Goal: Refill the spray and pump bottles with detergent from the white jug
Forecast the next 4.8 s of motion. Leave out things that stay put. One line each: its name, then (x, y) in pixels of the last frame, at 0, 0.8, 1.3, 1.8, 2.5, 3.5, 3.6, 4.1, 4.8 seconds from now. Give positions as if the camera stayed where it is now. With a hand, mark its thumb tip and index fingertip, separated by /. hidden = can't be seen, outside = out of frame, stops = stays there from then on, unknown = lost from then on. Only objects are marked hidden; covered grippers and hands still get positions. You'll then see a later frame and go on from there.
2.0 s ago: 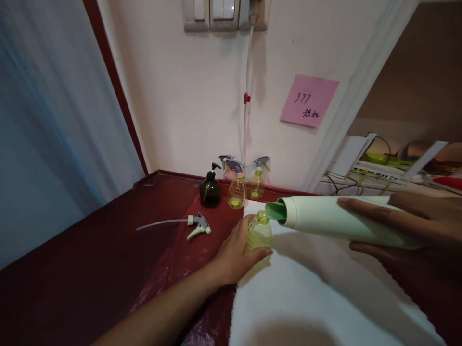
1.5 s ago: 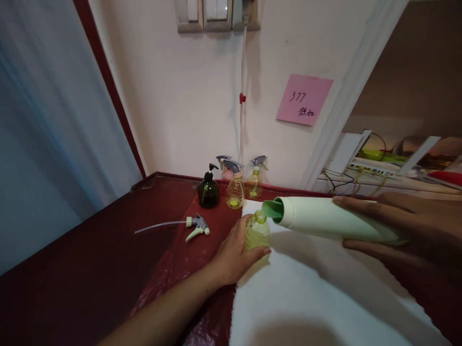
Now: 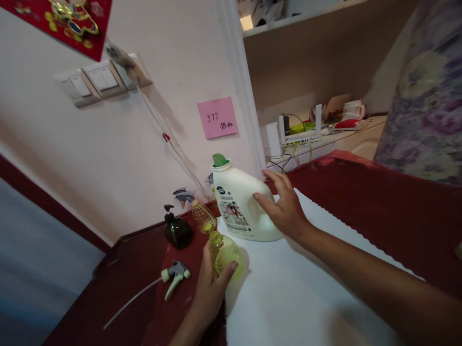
yellow-green translucent bottle: (226, 255) (245, 268) (245, 269) stops
gray and pale green spray head: (176, 273) (176, 273) (176, 273) (177, 276) (164, 209) (235, 242) (235, 243) (236, 246) (233, 247)
left hand: (233, 257)/(218, 235) (259, 282)/(242, 246) (175, 256)/(179, 244) (168, 280)/(180, 266) (192, 210)/(162, 182) (241, 246)/(220, 221) (241, 248)/(220, 223) (240, 254)/(219, 225) (240, 257)/(212, 228)
right hand: (255, 197)/(258, 175) (251, 311)/(241, 244) (250, 313)/(243, 248) (252, 316)/(242, 248) (252, 321)/(242, 247) (252, 321)/(240, 251) unknown

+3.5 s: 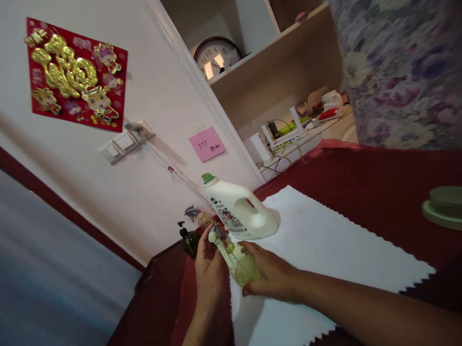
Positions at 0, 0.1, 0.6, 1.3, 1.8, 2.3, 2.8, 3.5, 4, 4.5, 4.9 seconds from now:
yellow-green translucent bottle: (244, 265) (244, 265) (244, 266) (245, 266) (244, 266) (248, 269) (250, 272) stops
gray and pale green spray head: (219, 236) (219, 237) (222, 240) (221, 241) (221, 240) (225, 244) stops
left hand: (224, 239)/(211, 224) (224, 240)/(212, 225) (225, 245)/(212, 228) (225, 247)/(207, 230) (220, 251)/(209, 234) (197, 248)/(205, 244) (196, 252)/(207, 270) (100, 247)/(121, 248) (154, 170)/(175, 189) unknown

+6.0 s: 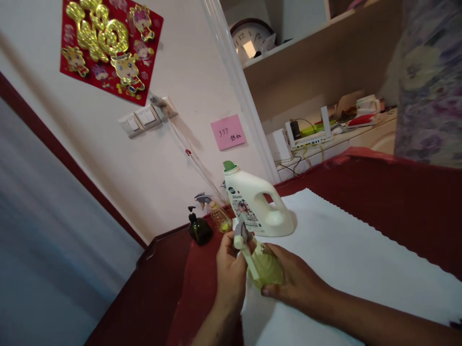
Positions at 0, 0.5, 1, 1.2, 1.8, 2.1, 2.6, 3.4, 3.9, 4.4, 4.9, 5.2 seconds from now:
gray and pale green spray head: (242, 236) (238, 232) (240, 229) (238, 229) (235, 230) (235, 229) (235, 227) (235, 227) (235, 226) (236, 225) (235, 228) (242, 228)
left hand: (252, 238)/(247, 234) (248, 245)/(244, 231) (248, 236)/(251, 231) (247, 238)/(247, 227) (247, 237)/(246, 227) (256, 237)/(242, 221) (250, 237)/(246, 224) (256, 238)/(244, 218) (250, 237)/(245, 220) (249, 236)/(247, 221) (237, 236)/(243, 229) (232, 240)/(241, 236)
right hand: (264, 290)/(255, 249) (264, 291)/(255, 253) (263, 232)/(260, 202) (245, 226)/(234, 216) (244, 230)/(240, 230) (244, 230)/(241, 231) (243, 228)/(241, 228) (244, 229)/(241, 228) (244, 227)/(242, 227) (244, 226)/(242, 225) (243, 233)/(236, 222) (271, 279)/(252, 218)

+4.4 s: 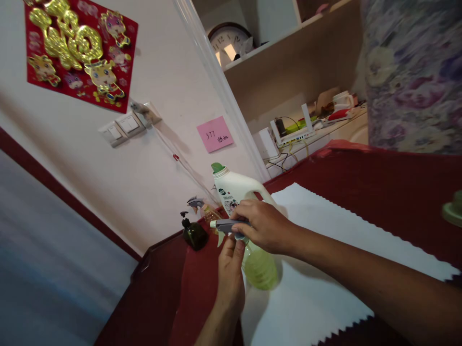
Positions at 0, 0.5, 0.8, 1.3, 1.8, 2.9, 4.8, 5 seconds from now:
yellow-green translucent bottle: (260, 267) (258, 268) (252, 270) (259, 250) (318, 170) (321, 174) stops
gray and pale green spray head: (228, 227) (227, 229) (235, 229) (239, 209) (306, 141) (309, 149) stops
left hand: (240, 236)/(239, 222) (229, 238)/(236, 230) (225, 242)/(235, 237) (224, 242)/(234, 240) (228, 243)/(237, 242) (230, 242)/(242, 245) unknown
right hand: (235, 227)/(233, 226) (234, 234)/(226, 223) (264, 276)/(243, 218) (264, 271)/(258, 228) (312, 170)/(316, 164) unknown

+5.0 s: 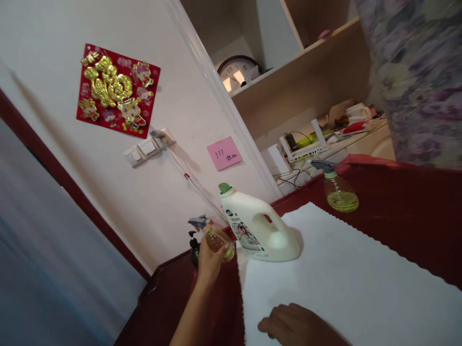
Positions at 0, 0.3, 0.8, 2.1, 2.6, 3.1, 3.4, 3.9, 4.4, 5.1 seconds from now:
yellow ribbed translucent bottle: (219, 245) (228, 265) (274, 297) (275, 295) (275, 294) (275, 296) (275, 297) (274, 300) (256, 293) (260, 286)
gray and peach spray head: (199, 224) (196, 236) (239, 252) (133, 291) (198, 286) (221, 284) (223, 288) (221, 292) stops
left hand: (227, 243)/(215, 231) (236, 265)/(223, 242) (291, 320)/(265, 261) (154, 284)/(160, 262) unknown

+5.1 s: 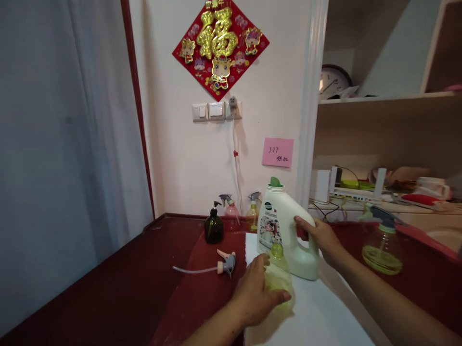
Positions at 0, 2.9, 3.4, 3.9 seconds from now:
white detergent jug: (285, 229) hidden (360, 254) (360, 254)

